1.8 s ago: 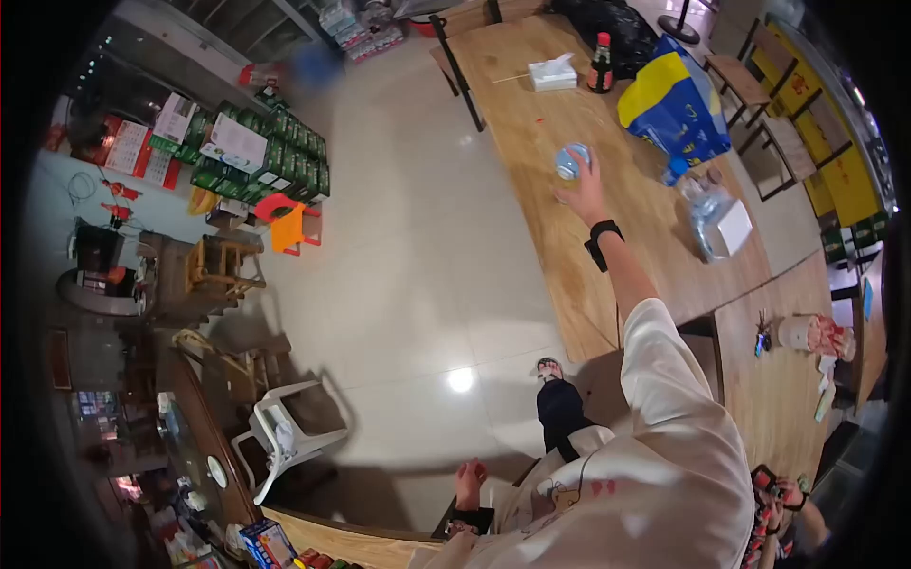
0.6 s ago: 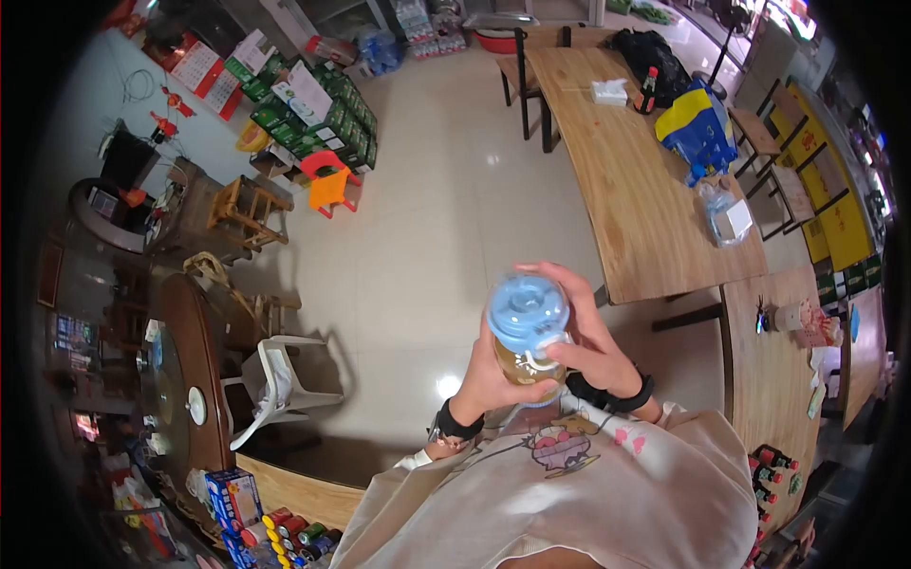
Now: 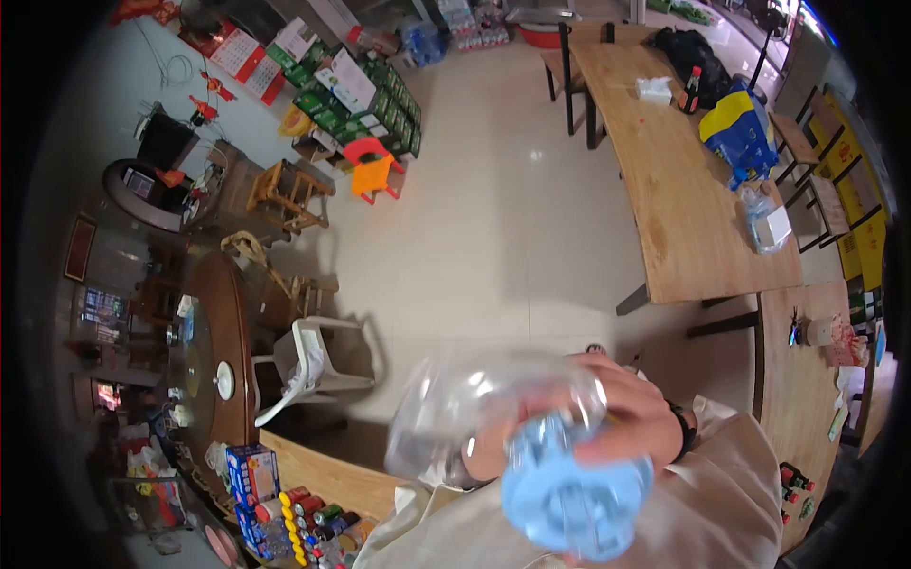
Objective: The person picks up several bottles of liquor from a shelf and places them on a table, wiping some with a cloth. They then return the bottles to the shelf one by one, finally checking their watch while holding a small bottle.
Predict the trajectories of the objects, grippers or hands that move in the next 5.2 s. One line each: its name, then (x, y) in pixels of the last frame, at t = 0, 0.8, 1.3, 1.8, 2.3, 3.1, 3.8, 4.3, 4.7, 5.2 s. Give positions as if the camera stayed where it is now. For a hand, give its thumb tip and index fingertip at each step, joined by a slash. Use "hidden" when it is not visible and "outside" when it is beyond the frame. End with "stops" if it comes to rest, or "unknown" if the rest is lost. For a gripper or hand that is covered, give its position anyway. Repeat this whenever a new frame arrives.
drinking bottle with blue lid: (569, 477) (591, 503) (593, 500) (600, 506) (607, 505) (603, 513) (598, 499) (653, 313) (674, 262) (669, 255)
left hand: (564, 438)/(540, 352) (535, 489)/(575, 408) (537, 486)/(573, 407) (549, 491)/(584, 413) (554, 491)/(592, 414) (561, 489)/(597, 419) (584, 463)/(587, 375) (662, 371)/(620, 284) (682, 319)/(634, 246) (681, 299)/(632, 237)
right hand: (602, 524)/(544, 443) (665, 524)/(548, 480) (679, 526)/(555, 482) (695, 508)/(562, 479) (705, 493)/(571, 457) (689, 516)/(570, 489) (632, 536)/(647, 399) (673, 377)/(687, 241) (682, 279)/(690, 230) (696, 269)/(689, 247)

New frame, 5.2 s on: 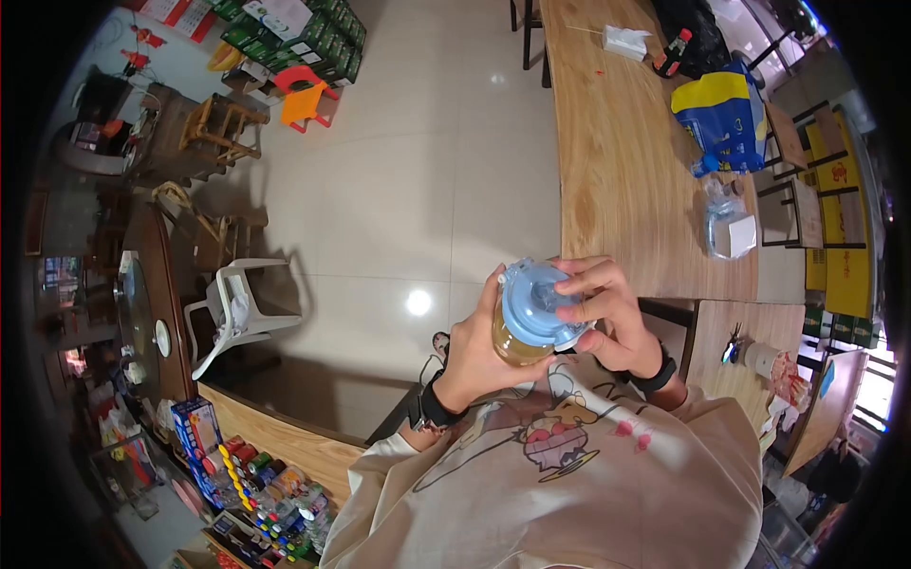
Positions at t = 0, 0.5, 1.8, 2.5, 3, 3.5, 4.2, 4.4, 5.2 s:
drinking bottle with blue lid: (537, 312) (558, 288) (620, 273) hidden hidden hidden hidden hidden hidden
left hand: (550, 357)/(498, 267) (565, 329)/(526, 256) (550, 498)/(552, 493) (516, 530)/(518, 525) (519, 543)/(521, 541) outside outside outside outside
right hand: (563, 351)/(560, 321) (561, 310)/(552, 257) (498, 427)/(492, 413) (409, 503)/(404, 495) (423, 552)/(421, 544) outside outside/(375, 564) outside/(368, 567) (343, 566)/(343, 559)

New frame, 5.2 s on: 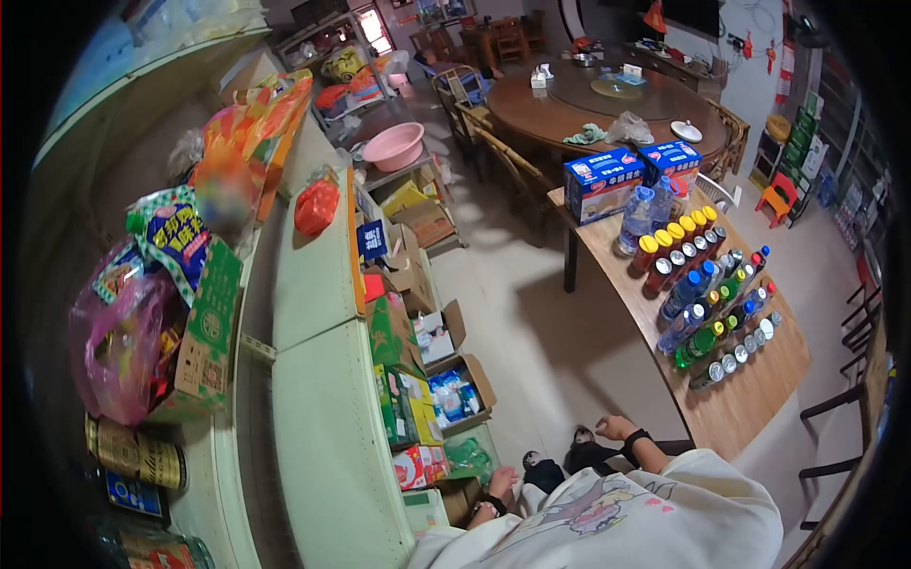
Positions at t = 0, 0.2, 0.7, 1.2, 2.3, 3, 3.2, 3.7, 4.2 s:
left hand: (512, 467)/(515, 468) (513, 467)/(515, 471) (506, 464)/(504, 466) (513, 462)/(515, 459) (514, 475)/(515, 471) (502, 455)/(500, 453) (496, 469)/(496, 468) (489, 487)/(491, 486) outside
right hand: (595, 434)/(598, 428) (600, 432)/(603, 427) (592, 394)/(595, 392) (590, 390)/(591, 389) (582, 398)/(584, 395) (531, 421)/(527, 415) (521, 433)/(516, 427) (514, 445)/(505, 440) (317, 555)/(288, 556)

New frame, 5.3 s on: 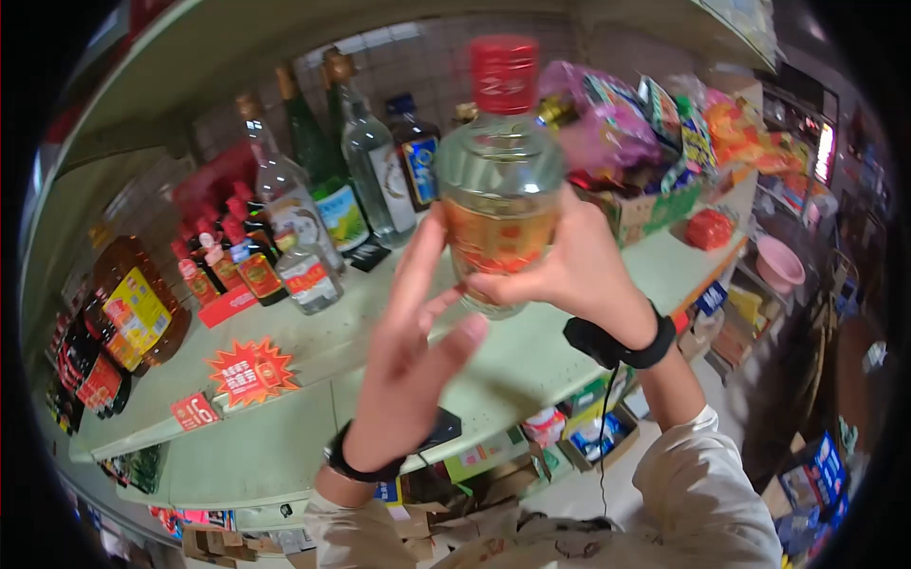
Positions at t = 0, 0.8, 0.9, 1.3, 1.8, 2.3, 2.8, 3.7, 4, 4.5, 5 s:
red-capped liquor bottle with orange label: (500, 206) (676, 538) (660, 562) outside outside outside hidden hidden hidden hidden hidden
left hand: (476, 312)/(432, 213) (658, 548)/(705, 508) outside/(685, 544) outside outside unknown
right hand: (481, 284)/(515, 171) (644, 536)/(693, 532) (627, 562)/(672, 562) outside outside unknown

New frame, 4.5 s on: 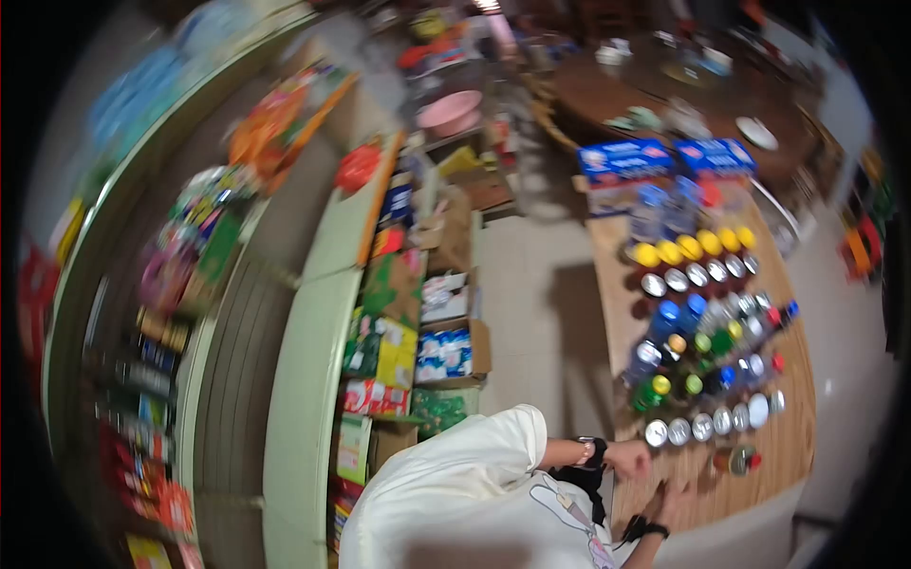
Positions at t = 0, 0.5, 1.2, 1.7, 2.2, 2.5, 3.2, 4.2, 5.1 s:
small flat liquor bottle with red and white label: hidden (158, 446) (158, 446) (158, 446) (156, 445) (149, 440) (303, 381) (658, 494) (698, 470)
left hand: (632, 475)/(640, 474) (489, 439)/(482, 439) (273, 434)/(273, 433) (137, 492)/(131, 482) (154, 450)/(150, 450) (154, 452)/(139, 442) (308, 396)/(298, 370) (647, 487)/(664, 478) (676, 480)/(686, 461)
right hand: (670, 479)/(687, 477) (539, 457)/(544, 453) (270, 420)/(268, 416) (128, 417)/(128, 416) (158, 444)/(149, 429) (157, 441)/(146, 429) (314, 394)/(313, 368) (645, 497)/(667, 490) (684, 475)/(700, 471)

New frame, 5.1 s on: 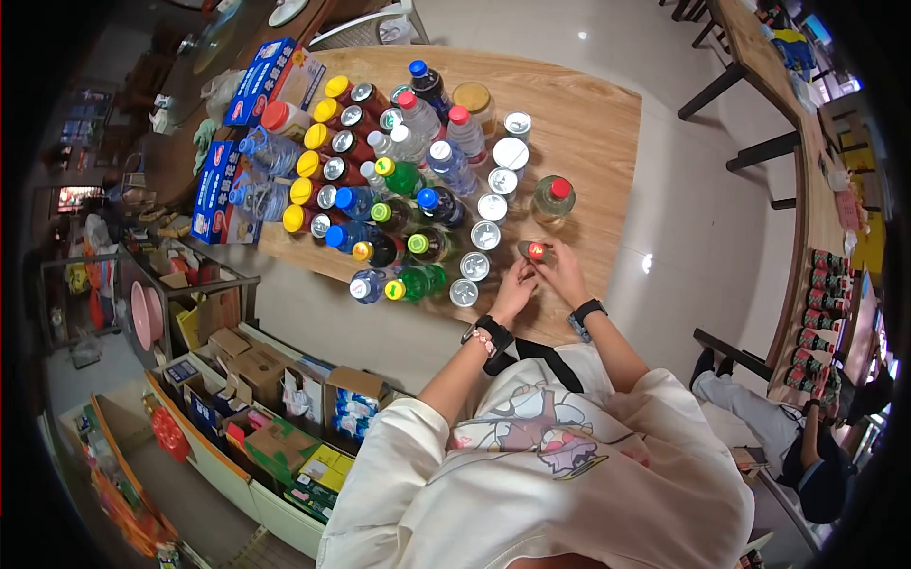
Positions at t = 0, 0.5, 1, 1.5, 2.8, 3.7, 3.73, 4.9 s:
tall clear gold-capped bottle with white picture label: outside outside outside outside outside hidden hidden (384, 477)
left hand: (538, 277)/(526, 253) (498, 357)/(493, 333) (466, 437)/(452, 414) (418, 504)/(393, 500) unknown
right hand: (538, 264)/(545, 244) (550, 324)/(545, 311) (461, 396)/(456, 379) (416, 456)/(403, 444) outside unknown

